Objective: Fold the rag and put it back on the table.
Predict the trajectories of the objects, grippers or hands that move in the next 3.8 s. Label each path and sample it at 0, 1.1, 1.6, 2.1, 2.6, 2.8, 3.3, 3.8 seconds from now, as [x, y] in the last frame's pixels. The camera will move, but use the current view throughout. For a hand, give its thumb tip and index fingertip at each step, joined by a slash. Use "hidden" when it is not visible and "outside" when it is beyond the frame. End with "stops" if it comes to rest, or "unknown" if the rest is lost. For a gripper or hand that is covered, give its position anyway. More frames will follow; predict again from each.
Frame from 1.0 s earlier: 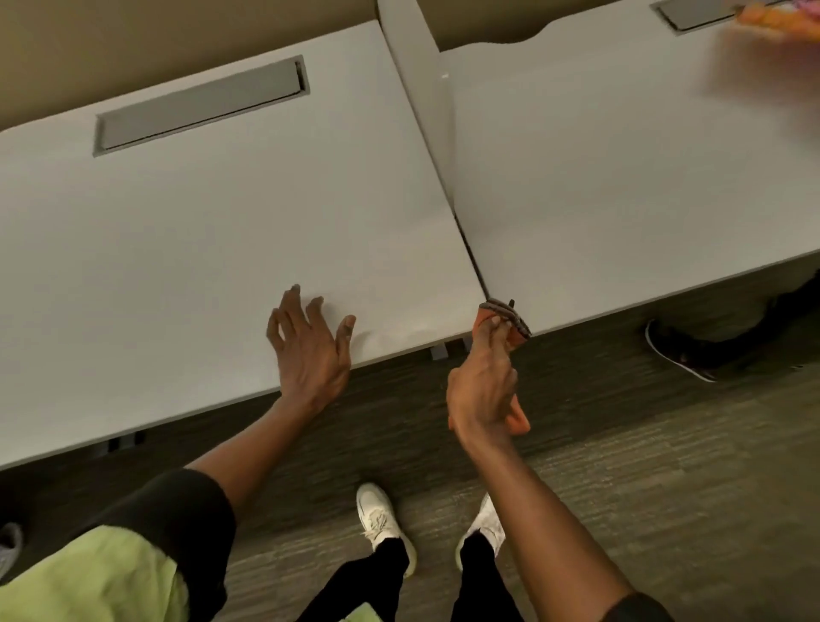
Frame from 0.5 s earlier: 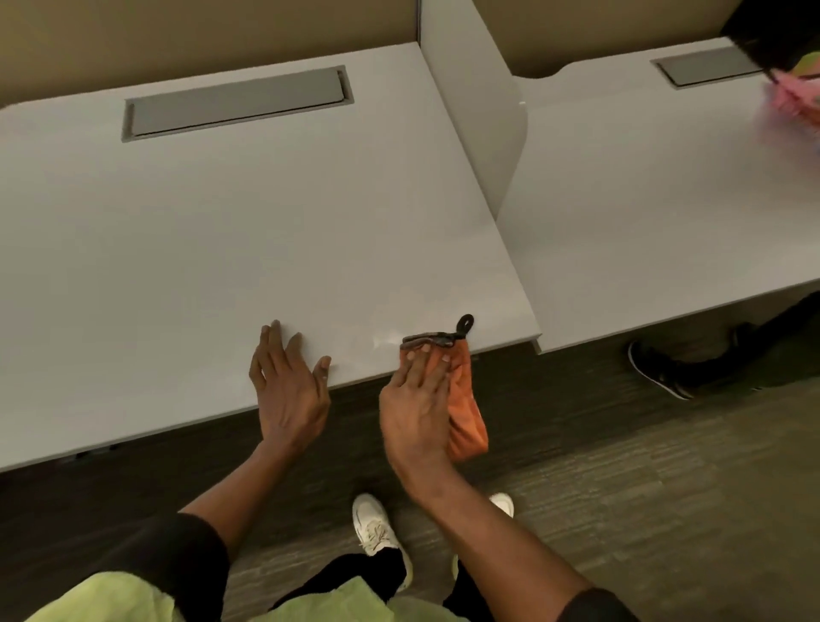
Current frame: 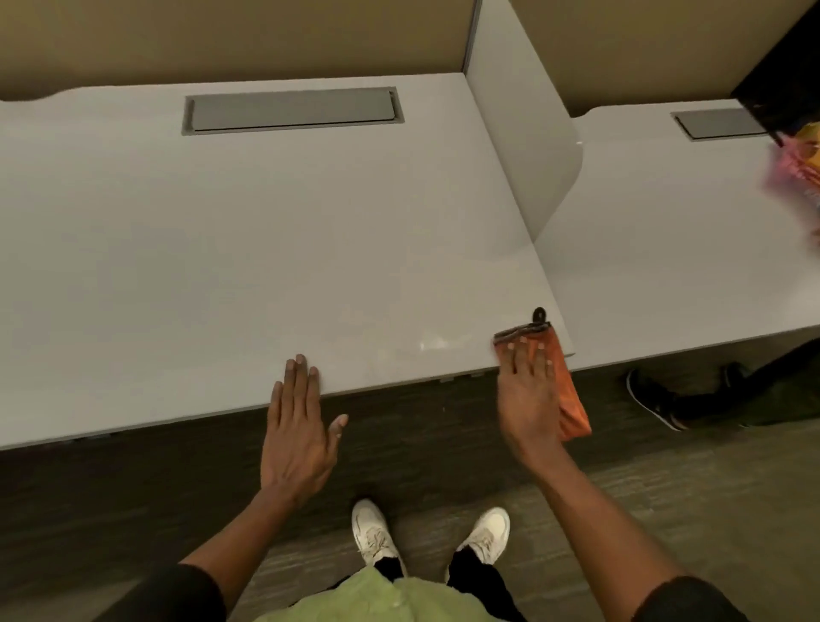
orange rag with black trim: [553, 371] [441, 348] [397, 259] [314, 217] [239, 194] [200, 169] [96, 169] [120, 154]
left hand: [342, 412]/[308, 367] [390, 328]/[389, 263] [331, 250]/[349, 225] [255, 210]/[252, 193] [196, 157]/[189, 169] [165, 191]/[156, 178] [41, 147]/[28, 141] [93, 164]/[79, 117]
right hand: [516, 382]/[515, 345] [432, 320]/[403, 293] [423, 272]/[419, 239] [374, 236]/[365, 204] [237, 155]/[234, 159] [203, 139]/[198, 140] [130, 124]/[124, 112] [155, 139]/[156, 124]

